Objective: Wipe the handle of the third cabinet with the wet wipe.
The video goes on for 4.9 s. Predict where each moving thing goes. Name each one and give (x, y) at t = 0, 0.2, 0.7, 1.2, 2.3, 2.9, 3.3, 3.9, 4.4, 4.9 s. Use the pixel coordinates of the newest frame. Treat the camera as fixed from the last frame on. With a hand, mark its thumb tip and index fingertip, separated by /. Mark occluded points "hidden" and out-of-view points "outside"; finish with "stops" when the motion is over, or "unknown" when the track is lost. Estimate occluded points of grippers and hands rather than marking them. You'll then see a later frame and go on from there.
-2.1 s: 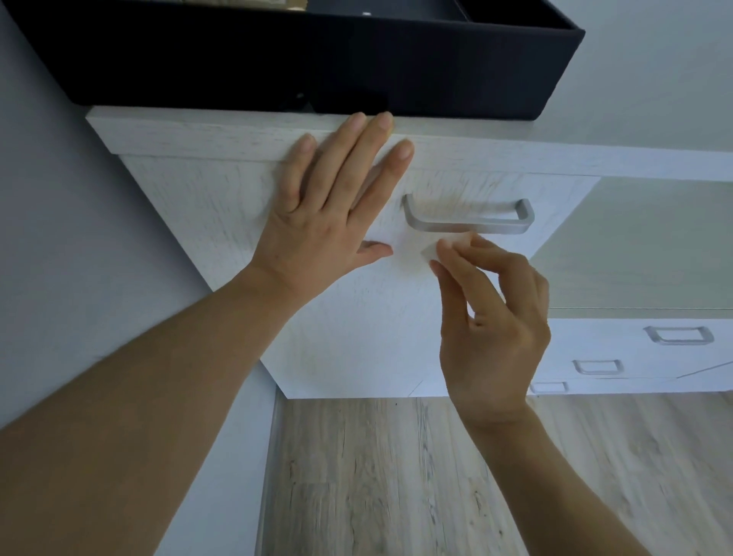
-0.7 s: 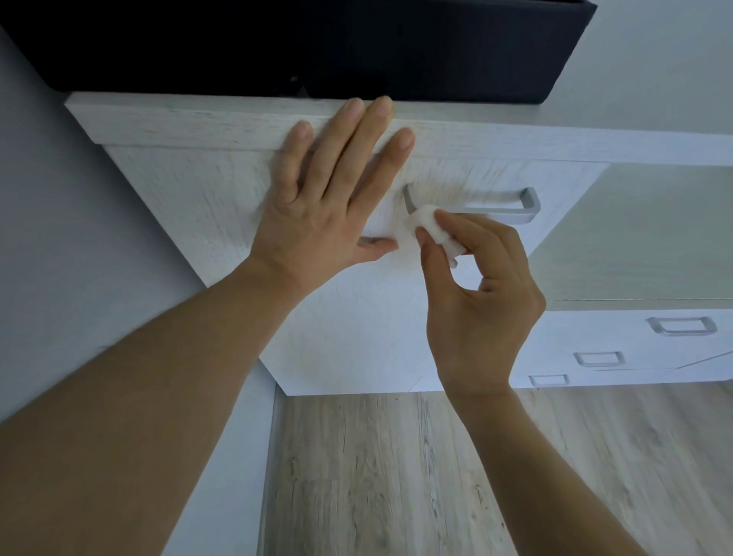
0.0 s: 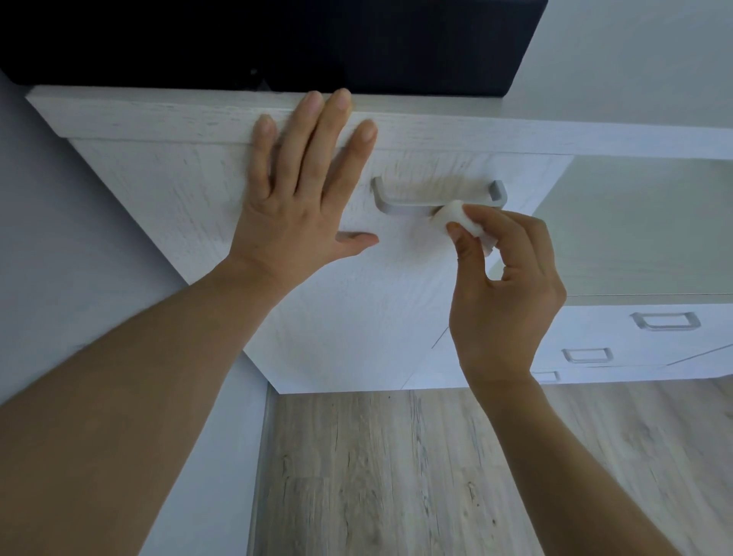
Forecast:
white wet wipe: (459, 218) (485, 219) (525, 191) (475, 270) hidden hidden hidden hidden hidden hidden
left hand: (385, 232)/(368, 124) (387, 225)/(363, 111) (393, 235)/(360, 124) (344, 252)/(347, 135) unknown
right hand: (461, 224)/(466, 212) (493, 224)/(494, 211) (532, 198)/(531, 180) (470, 271)/(461, 259) unknown

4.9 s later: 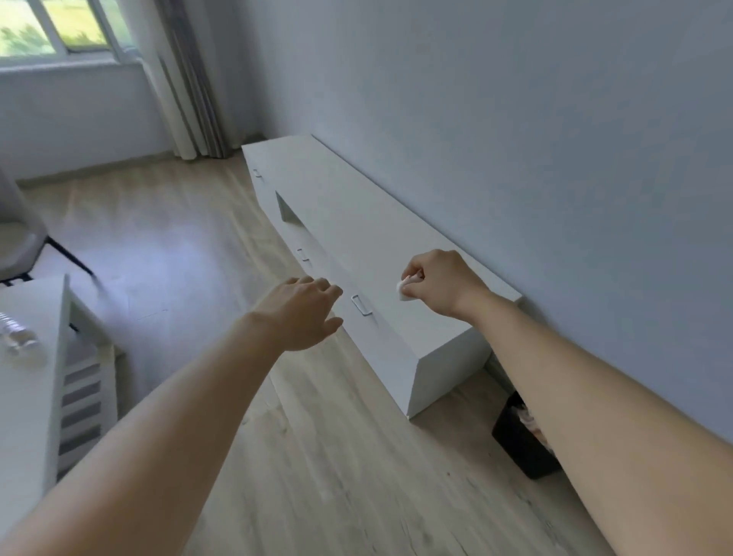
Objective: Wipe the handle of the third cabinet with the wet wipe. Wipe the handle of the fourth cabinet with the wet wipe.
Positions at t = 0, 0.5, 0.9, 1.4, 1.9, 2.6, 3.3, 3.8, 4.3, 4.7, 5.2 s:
white wet wipe: (407, 287) (352, 276) (355, 271) (350, 286) (360, 301) (361, 306) (370, 317) (364, 316) stops
left hand: (347, 312)/(342, 284) (318, 279)/(331, 264) (334, 274)/(350, 260) (334, 288)/(349, 269) (355, 309)/(360, 284) (361, 305)/(355, 280) (365, 309)/(355, 280) stops
right hand: (415, 280)/(405, 283) (356, 276)/(352, 278) (359, 269)/(357, 271) (351, 285)/(351, 286) (359, 299)/(363, 296) (360, 305)/(364, 302) (371, 318)/(370, 313) (367, 316)/(365, 313) stops

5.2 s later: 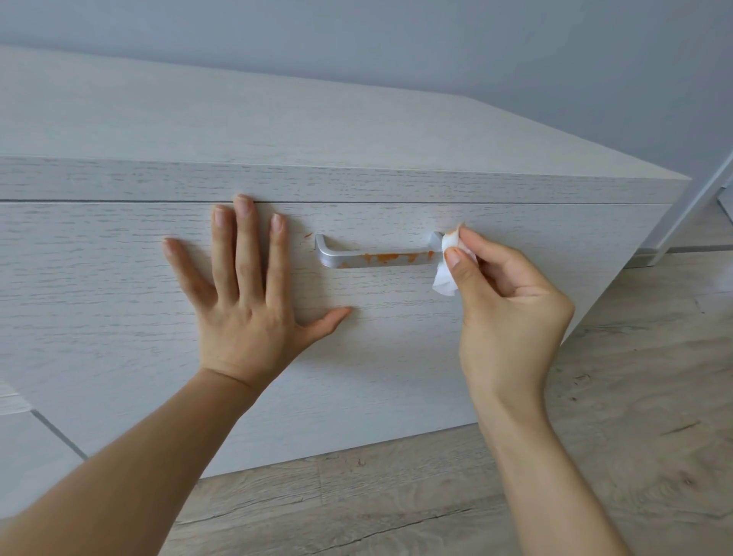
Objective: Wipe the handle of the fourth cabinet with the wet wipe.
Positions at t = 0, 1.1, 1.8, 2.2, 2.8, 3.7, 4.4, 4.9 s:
white wet wipe: (449, 264) (448, 275) (433, 270) (428, 272) (430, 277) (401, 286) (383, 284) (390, 288)
right hand: (451, 252)/(466, 230) (452, 261)/(469, 241) (443, 257)/(448, 235) (440, 263)/(443, 242) (439, 269)/(441, 249) (410, 274)/(408, 260) (393, 266)/(394, 259) (403, 269)/(400, 260)

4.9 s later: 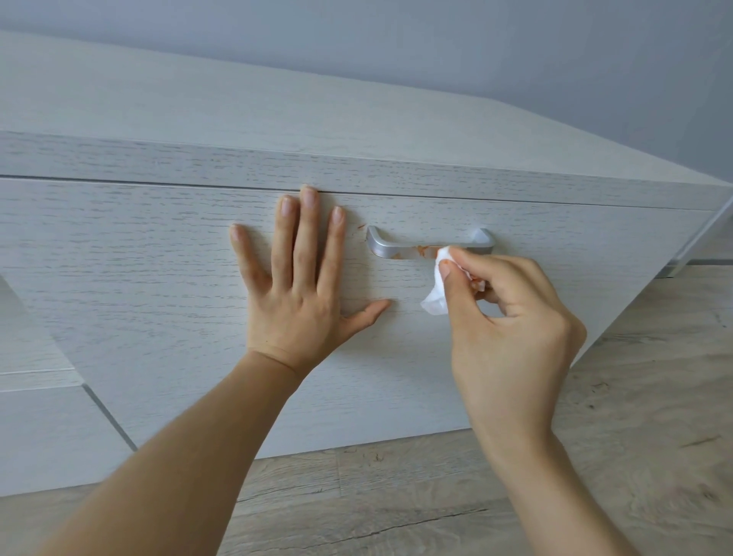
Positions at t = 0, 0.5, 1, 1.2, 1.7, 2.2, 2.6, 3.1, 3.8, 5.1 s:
white wet wipe: (440, 280) (419, 275) (439, 276) (430, 269) (425, 267) (426, 282) (399, 282) (414, 275) (403, 289) (372, 280)
left hand: (383, 278)/(320, 200) (383, 279)/(321, 199) (384, 280)/(324, 199) (383, 281)/(326, 201) (385, 282)/(327, 203) (382, 282)/(325, 204) (382, 282)/(327, 207) (382, 284)/(331, 210) (382, 283)/(332, 210) (363, 289)/(321, 222)
right hand: (453, 262)/(451, 253) (434, 259)/(429, 246) (448, 270)/(442, 253) (434, 267)/(430, 248) (431, 260)/(422, 247) (437, 281)/(430, 260) (412, 270)/(409, 257) (429, 261)/(423, 245) (412, 277)/(411, 257) (378, 255)/(380, 243)

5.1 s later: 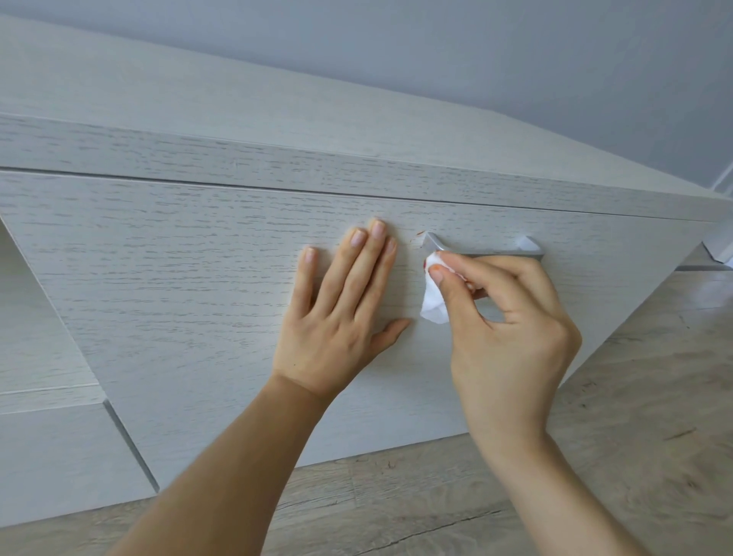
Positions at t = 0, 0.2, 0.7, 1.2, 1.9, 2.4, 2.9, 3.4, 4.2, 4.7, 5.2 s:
white wet wipe: (435, 288) (431, 286) (476, 304) (490, 289) (545, 270) (512, 302) (359, 311) outside outside outside outside
left hand: (404, 296)/(379, 229) (404, 299)/(378, 232) (402, 298)/(378, 230) (408, 296)/(374, 234) (412, 303)/(377, 238) (397, 308)/(376, 241) (267, 349)/(260, 277) outside outside outside outside
right hand: (442, 263)/(445, 251) (434, 258)/(437, 247) (482, 277)/(491, 263) (496, 264)/(500, 255) (558, 247)/(567, 238) (511, 273)/(524, 262) (344, 278)/(345, 271) outside outside outside outside

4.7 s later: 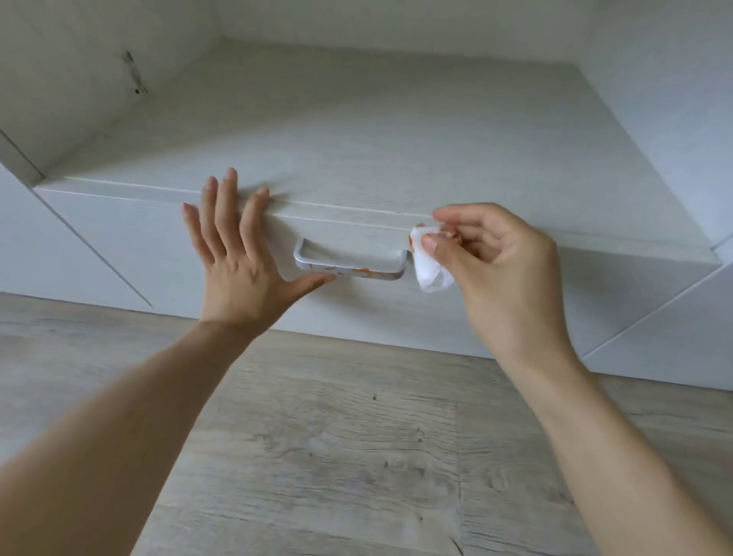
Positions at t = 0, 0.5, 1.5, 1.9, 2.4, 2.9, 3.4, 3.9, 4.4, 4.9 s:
white wet wipe: (429, 258) (401, 275) (397, 272) (402, 273) (435, 275) (424, 270) (403, 286) (382, 280) (364, 278) (384, 280)
right hand: (423, 231)/(430, 217) (402, 269)/(401, 254) (404, 271)/(402, 251) (405, 271)/(407, 252) (436, 278)/(440, 259) (428, 277)/(423, 252) (408, 285)/(410, 268) (383, 279)/(386, 264) (369, 272)/(371, 264) (382, 272)/(381, 264)

